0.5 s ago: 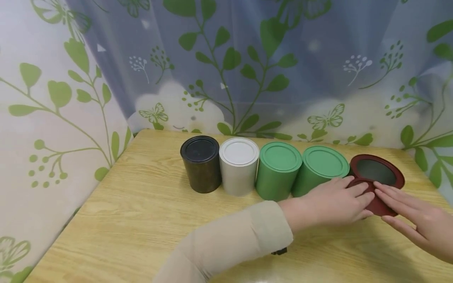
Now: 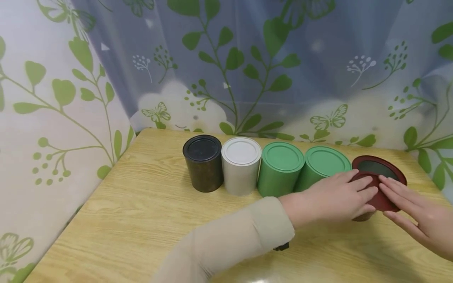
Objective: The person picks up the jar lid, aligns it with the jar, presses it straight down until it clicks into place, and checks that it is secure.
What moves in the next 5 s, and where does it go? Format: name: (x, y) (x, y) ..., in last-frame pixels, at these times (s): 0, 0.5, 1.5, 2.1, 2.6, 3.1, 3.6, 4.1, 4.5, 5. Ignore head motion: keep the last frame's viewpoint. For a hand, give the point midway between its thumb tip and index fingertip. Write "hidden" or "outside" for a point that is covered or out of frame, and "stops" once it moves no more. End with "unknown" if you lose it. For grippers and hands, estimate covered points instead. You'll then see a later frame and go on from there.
dark red round jar lid: (376, 193) (377, 180) (378, 174) (379, 173) (378, 172) (378, 173) (378, 172) (379, 171) (376, 175) (374, 175)
left hand: (367, 198) (374, 186) (371, 177) (372, 174) (372, 174) (372, 175) (373, 175) (375, 174) (373, 179) (372, 181)
right hand: (374, 197) (377, 183) (377, 175) (375, 173) (371, 171) stops

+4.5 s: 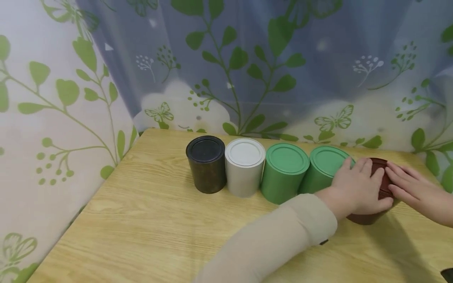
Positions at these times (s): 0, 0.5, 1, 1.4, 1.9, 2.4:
left hand: (380, 181) (378, 183) (373, 186) (374, 186) (370, 184) unknown

